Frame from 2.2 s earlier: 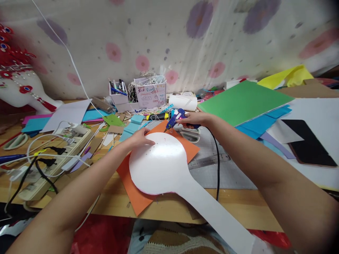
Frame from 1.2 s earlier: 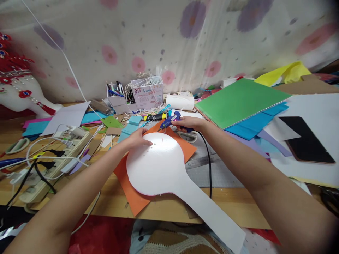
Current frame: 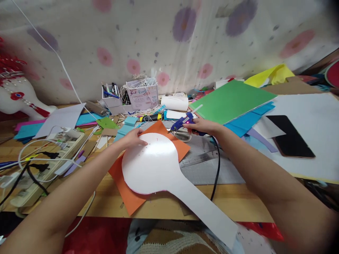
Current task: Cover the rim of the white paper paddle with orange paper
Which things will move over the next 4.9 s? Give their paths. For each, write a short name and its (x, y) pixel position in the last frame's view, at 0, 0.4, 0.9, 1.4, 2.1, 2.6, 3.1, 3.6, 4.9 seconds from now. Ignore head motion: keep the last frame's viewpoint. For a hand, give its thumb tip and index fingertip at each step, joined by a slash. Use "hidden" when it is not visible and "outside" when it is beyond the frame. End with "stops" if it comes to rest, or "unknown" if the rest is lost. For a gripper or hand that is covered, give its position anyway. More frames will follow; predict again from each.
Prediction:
blue hot glue gun: (183, 122) (202, 124) (205, 129) stops
orange paper sheet: (131, 198) (131, 197) (132, 198) (133, 201) (134, 201) (136, 203) (136, 203) (136, 203) (129, 204)
right hand: (182, 126)/(190, 131) (198, 128)/(201, 126) (201, 134)/(207, 131) (164, 133)/(167, 128) (146, 132)/(146, 133) (146, 137)/(146, 135) (145, 139)/(144, 138) (145, 140)/(146, 141) (158, 140)/(157, 141)

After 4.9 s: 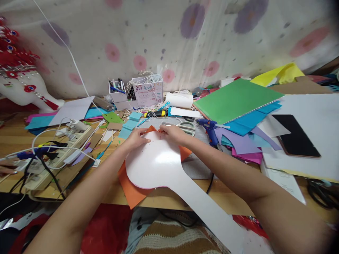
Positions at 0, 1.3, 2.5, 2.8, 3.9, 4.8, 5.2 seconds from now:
right hand: (162, 134)/(161, 135) (164, 137)/(161, 137) (165, 146)/(160, 146) (165, 151)/(158, 151) (154, 135)/(148, 133) (159, 147)/(152, 145) (164, 132)/(160, 131)

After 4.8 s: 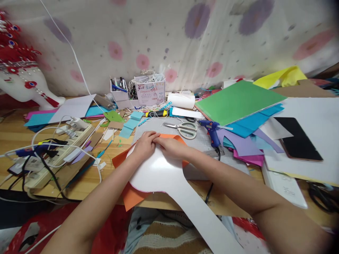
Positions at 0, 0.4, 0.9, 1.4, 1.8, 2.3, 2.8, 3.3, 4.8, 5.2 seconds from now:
white paper paddle: (160, 171) (160, 169) (160, 170) (160, 169) (160, 169) (160, 169) (160, 169) (160, 168) (159, 168) (171, 143)
orange paper sheet: (132, 196) (132, 196) (132, 196) (132, 196) (131, 196) (132, 196) (131, 194) (131, 194) (128, 192) (135, 153)
right hand: (160, 147)/(153, 145) (165, 132)/(162, 131) (163, 136)/(160, 134) (160, 146)/(163, 136) (161, 129)/(158, 131) (165, 132)/(163, 134) (188, 143)/(176, 137) (182, 153)/(168, 137) (175, 151)/(163, 148) (178, 141)/(172, 135)

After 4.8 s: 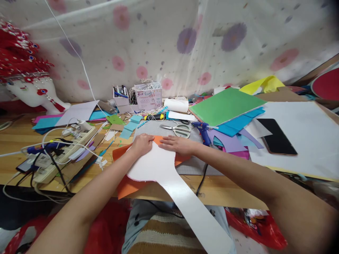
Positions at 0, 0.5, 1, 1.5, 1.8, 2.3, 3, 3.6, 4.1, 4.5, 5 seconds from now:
white paper paddle: (156, 165) (167, 142) (168, 120) (172, 111) (173, 108) (174, 104) (167, 99) (165, 97) (185, 107) (189, 98) (179, 104)
orange paper sheet: (127, 186) (134, 150) (152, 131) (153, 121) (152, 120) (152, 118) (150, 117) (148, 117) (160, 114) (159, 102) (152, 108)
right hand: (170, 149)/(159, 147) (172, 139)/(167, 135) (172, 135)/(162, 131) (174, 131)/(171, 132) (177, 127)/(169, 127) (170, 122)/(173, 111) (166, 118)/(168, 107) (165, 117)/(167, 106) (175, 123)/(179, 116) (175, 111)/(177, 104) (167, 115)/(171, 115)

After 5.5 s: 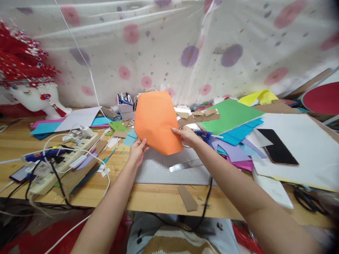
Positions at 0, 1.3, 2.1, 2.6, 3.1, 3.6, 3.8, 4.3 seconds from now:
white paper paddle: (183, 118) (164, 110) (158, 135) (160, 137) (166, 142) (162, 143) (157, 146) (150, 142)
orange paper sheet: (157, 121) (132, 111) (131, 140) (136, 145) (159, 168) (163, 173) (169, 170) (173, 152)
left hand: (148, 138)/(147, 139) (128, 132)/(130, 129) (146, 155)/(154, 146) (155, 160)/(164, 154) (154, 168)/(151, 149) (145, 170)/(151, 167) (153, 175)/(161, 172) (165, 161)/(169, 159)
right hand: (171, 129)/(170, 127) (174, 126)/(178, 125) (173, 131)/(174, 120) (166, 131)/(171, 125) (172, 122)/(175, 126) (162, 122)/(165, 124) (151, 126)/(154, 126) (154, 136)/(152, 132)

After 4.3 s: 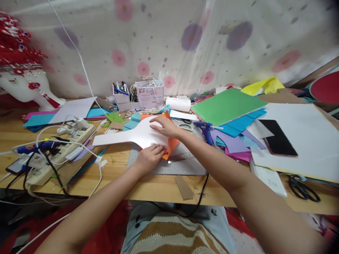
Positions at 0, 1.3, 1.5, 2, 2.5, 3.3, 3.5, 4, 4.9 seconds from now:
white paper paddle: (147, 134) (152, 130) stops
orange paper sheet: (171, 144) (164, 149) (164, 149) (162, 147) (161, 146) (160, 145) (162, 145) (166, 146) (174, 141)
left hand: (162, 153)/(166, 150) (155, 155)/(161, 152) (154, 150)/(159, 150) (155, 146)/(155, 142) (155, 150)/(154, 143) (153, 143)/(154, 141) (166, 150)/(161, 141) (168, 145)/(161, 147) (167, 144)/(159, 147)
right hand: (151, 127)/(149, 123) (171, 147)/(166, 148) (169, 146)/(165, 146) (171, 141)/(169, 141) (166, 146)/(166, 145) (166, 143)/(168, 143) (166, 142)/(167, 143) (170, 141)/(168, 140) (179, 141)/(169, 133)

